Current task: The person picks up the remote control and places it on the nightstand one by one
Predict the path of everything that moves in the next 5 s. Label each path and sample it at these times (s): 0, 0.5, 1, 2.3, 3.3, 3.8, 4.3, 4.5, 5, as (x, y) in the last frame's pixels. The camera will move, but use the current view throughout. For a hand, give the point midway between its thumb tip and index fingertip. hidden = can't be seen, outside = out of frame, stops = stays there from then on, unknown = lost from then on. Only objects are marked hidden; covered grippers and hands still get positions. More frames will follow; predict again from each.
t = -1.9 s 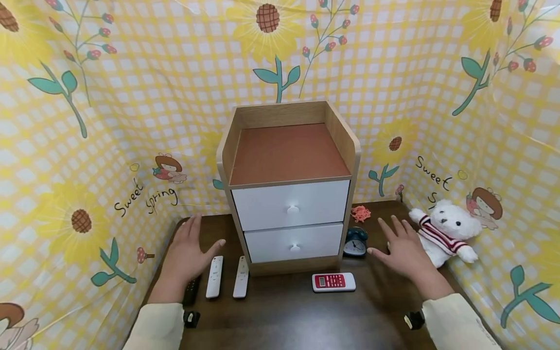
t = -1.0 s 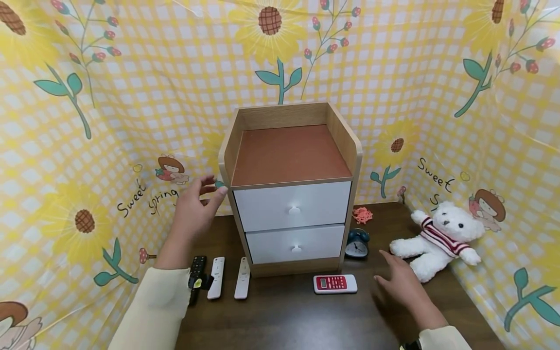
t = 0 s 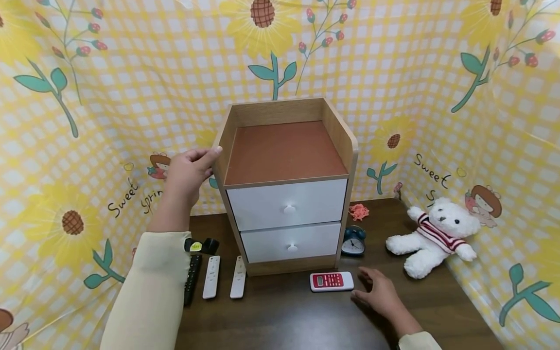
red and white remote control: (332, 281) (332, 281) (332, 281) (328, 263) (315, 166) (311, 143) (316, 145) stops
right hand: (346, 278) (341, 277) (336, 279) (333, 262) (319, 185) (306, 161) stops

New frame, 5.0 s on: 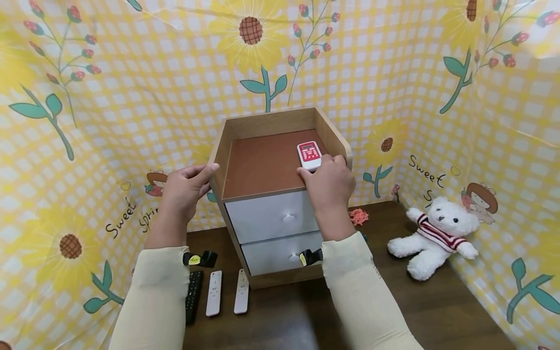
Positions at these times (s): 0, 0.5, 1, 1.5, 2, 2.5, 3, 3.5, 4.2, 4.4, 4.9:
right hand: (301, 169) (301, 170) (301, 169) (301, 168) (301, 167) (305, 164) (334, 139) (330, 149) stops

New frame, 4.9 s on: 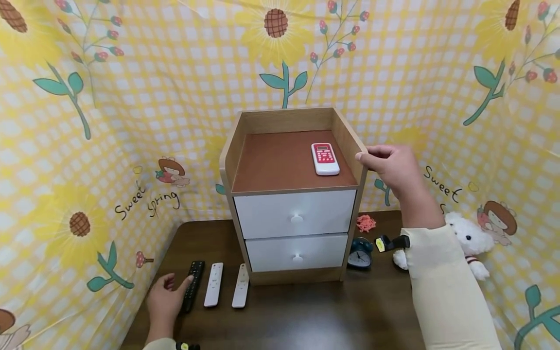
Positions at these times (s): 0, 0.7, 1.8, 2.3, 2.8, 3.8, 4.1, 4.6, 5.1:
black remote control: (193, 282) (194, 283) (189, 282) (175, 248) (166, 174) (278, 135) (290, 147) (303, 152) (306, 152)
left hand: (175, 272) (178, 296) (175, 295) (162, 261) (153, 188) (259, 148) (273, 158) (289, 164) (293, 162)

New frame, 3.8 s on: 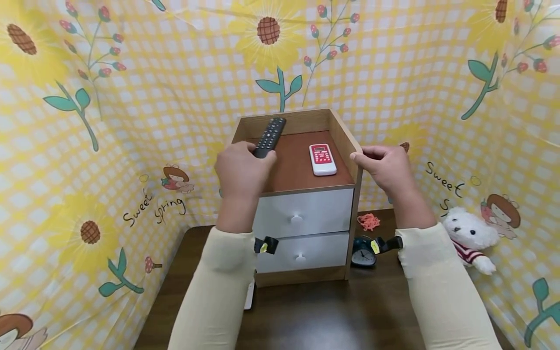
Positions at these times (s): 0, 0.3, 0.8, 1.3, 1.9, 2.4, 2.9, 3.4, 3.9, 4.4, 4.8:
black remote control: (270, 138) (283, 149) (297, 154) stops
slim white remote control: (220, 287) (220, 287) (220, 287) (220, 287) (220, 287) (220, 287) (220, 287) (219, 286) (220, 286) (219, 286) (213, 276)
left hand: (255, 151) (269, 160) (286, 166) (290, 164) (289, 162) (233, 169) (206, 263) (214, 297) (213, 296) (211, 297) (204, 284)

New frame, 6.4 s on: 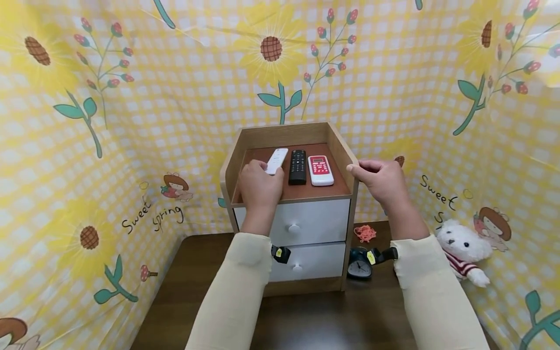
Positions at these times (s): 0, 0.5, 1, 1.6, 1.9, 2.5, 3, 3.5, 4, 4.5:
slim white remote control: (242, 297) (242, 297) (242, 297) (242, 297) (242, 297) (242, 297) (242, 296) (242, 297) (240, 296) (208, 263)
left hand: (264, 167) (269, 171) (269, 173) (264, 168) (230, 185) (221, 279) (228, 298) (234, 305) (229, 305) (199, 273)

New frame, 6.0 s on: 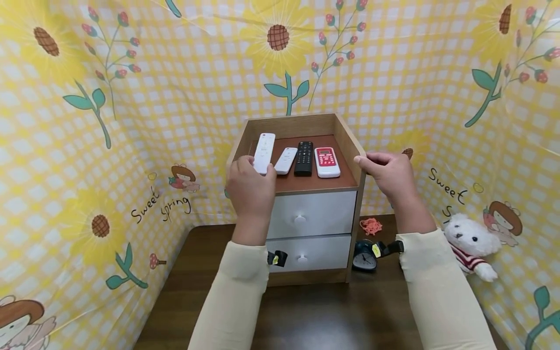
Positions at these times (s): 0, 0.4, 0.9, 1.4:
slim white remote control: (263, 154) (263, 163) (264, 168) (264, 169)
left hand: (253, 163) (255, 173) stops

